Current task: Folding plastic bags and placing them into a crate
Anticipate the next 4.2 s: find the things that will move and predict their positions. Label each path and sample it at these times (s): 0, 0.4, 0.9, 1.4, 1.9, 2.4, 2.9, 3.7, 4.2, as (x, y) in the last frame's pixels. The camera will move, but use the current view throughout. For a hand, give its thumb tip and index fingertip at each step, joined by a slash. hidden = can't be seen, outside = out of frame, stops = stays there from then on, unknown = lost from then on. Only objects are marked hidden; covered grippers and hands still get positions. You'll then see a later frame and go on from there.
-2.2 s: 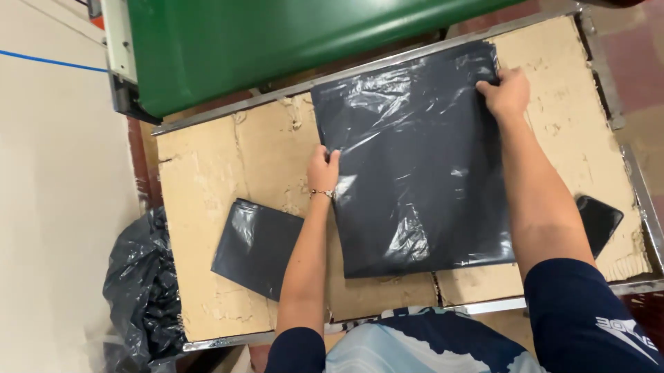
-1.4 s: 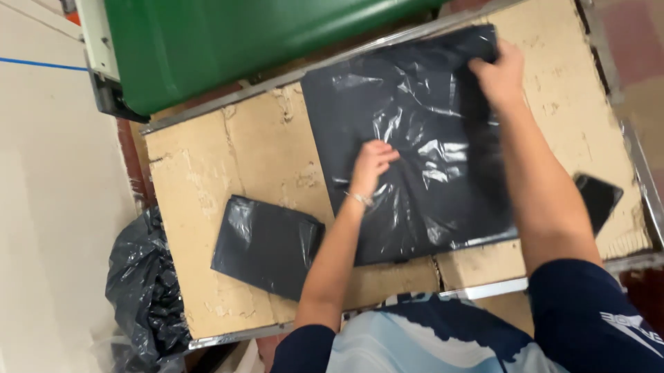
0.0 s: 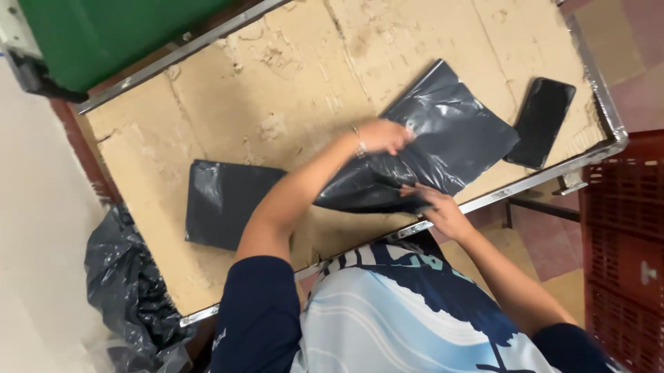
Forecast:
black plastic bag: (425, 145) (451, 129) (432, 163) (231, 201) (220, 212) (236, 211) (501, 243) outside outside
left hand: (411, 135)/(407, 148) (407, 109)/(390, 104) (362, 190)/(357, 182) (188, 197)/(176, 200) (217, 205)/(169, 197) (216, 186)/(202, 183) (485, 228)/(460, 173) outside outside
right hand: (422, 209)/(408, 196) (474, 163)/(455, 167) (407, 162)/(413, 152) (266, 214)/(275, 208) (252, 278)/(227, 262) (251, 254)/(243, 207) (537, 251)/(553, 241) outside outside

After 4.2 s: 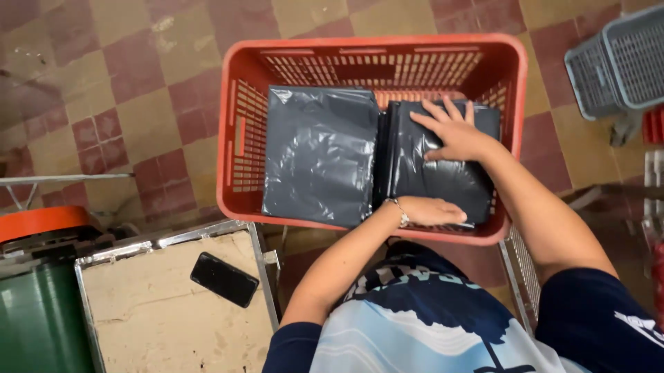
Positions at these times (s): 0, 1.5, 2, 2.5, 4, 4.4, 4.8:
right hand: (426, 159)/(414, 116) outside outside outside outside outside outside

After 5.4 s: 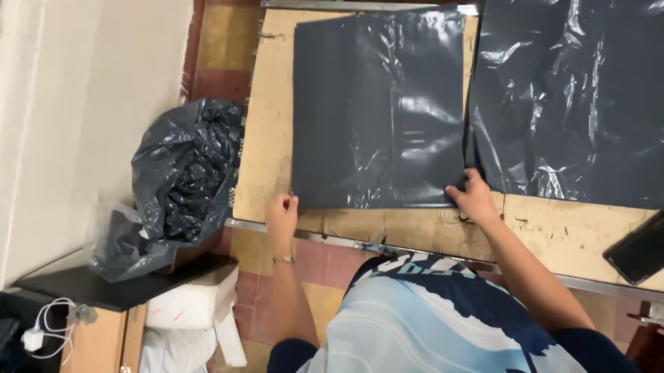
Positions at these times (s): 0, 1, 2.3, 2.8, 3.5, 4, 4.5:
black plastic bag: (379, 112) (373, 123) (380, 185) (393, 172) (337, 159) stops
black plastic bag: (571, 98) (571, 98) (571, 98) (571, 98) (543, 98) (559, 92) (598, 164)
left hand: (296, 196)/(292, 200) (336, 96)/(352, 92) (366, 242)/(360, 238) (356, 166)/(341, 156) (495, 202)/(497, 161) (549, 211)/(546, 173) (519, 273)/(520, 266)
right hand: (445, 189)/(460, 174) (426, 47)/(429, 33) (366, 253)/(356, 241) (429, 200)/(420, 203) (621, 166)/outside outside outside

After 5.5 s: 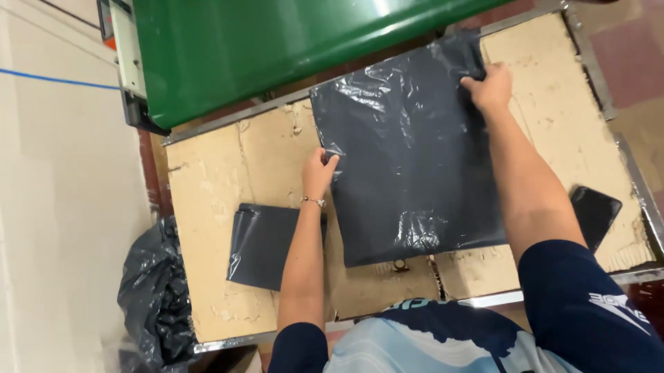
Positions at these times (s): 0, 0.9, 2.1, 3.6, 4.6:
black plastic bag: (410, 155) (429, 206) (428, 213) (438, 240) (289, 235)
left hand: (336, 154)/(327, 162) (321, 162)/(359, 155) (403, 282)/(390, 237) (357, 285)/(347, 285) (248, 235)/(235, 225)
right hand: (462, 77)/(481, 74) (499, 170)/(500, 171) (449, 204)/(458, 177) (428, 254)/(433, 240) (285, 330)/(271, 304)

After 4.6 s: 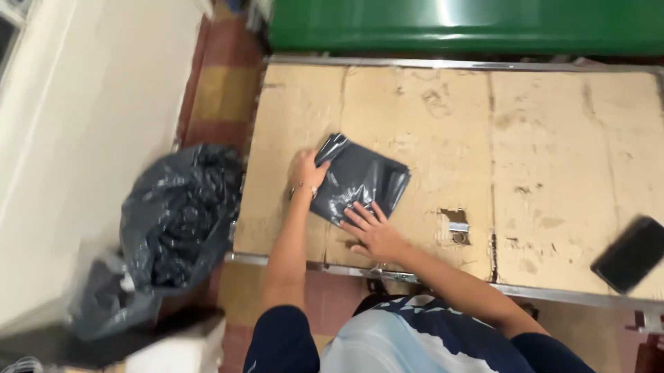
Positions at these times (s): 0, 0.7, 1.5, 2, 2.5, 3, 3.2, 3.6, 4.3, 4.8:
black plastic bag: (355, 183) outside outside outside outside hidden hidden hidden hidden hidden
left hand: (329, 164)/(317, 152) outside outside outside outside (636, 355)/(635, 355) (517, 293)/(520, 295) (404, 234)/(405, 235) (366, 182)/(364, 186) (368, 184)/(363, 187)
right hand: (349, 250)/(341, 224) outside outside outside outside outside (652, 276)/(642, 271) (499, 192)/(519, 177) (499, 195)/(511, 179) (497, 197)/(505, 183)

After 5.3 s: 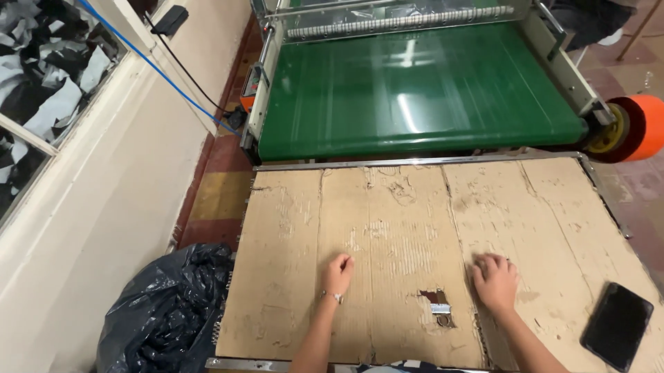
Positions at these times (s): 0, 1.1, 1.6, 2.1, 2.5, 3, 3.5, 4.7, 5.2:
black plastic bag: (334, 33) (334, 33) (341, 105) (290, 245) (322, 257) (308, 237) (317, 224) (301, 288) (358, 325)
black plastic bag: (428, 25) (428, 25) (469, 125) (485, 189) stops
left hand: (353, 258)/(351, 259) (333, 163)/(340, 168) (313, 210)/(330, 231) outside (282, 233)/(272, 221) (279, 312)/(269, 313) (357, 256)/(343, 235) (302, 340)/(298, 331) (336, 293)/(346, 310)
right hand: (473, 265)/(477, 254) (466, 159)/(458, 163) (478, 239)/(478, 241) (386, 323)/(386, 317) (406, 242)/(402, 239) (401, 262)/(408, 258) (375, 191)/(389, 188) (390, 334)/(371, 300) (384, 361)/(389, 371)

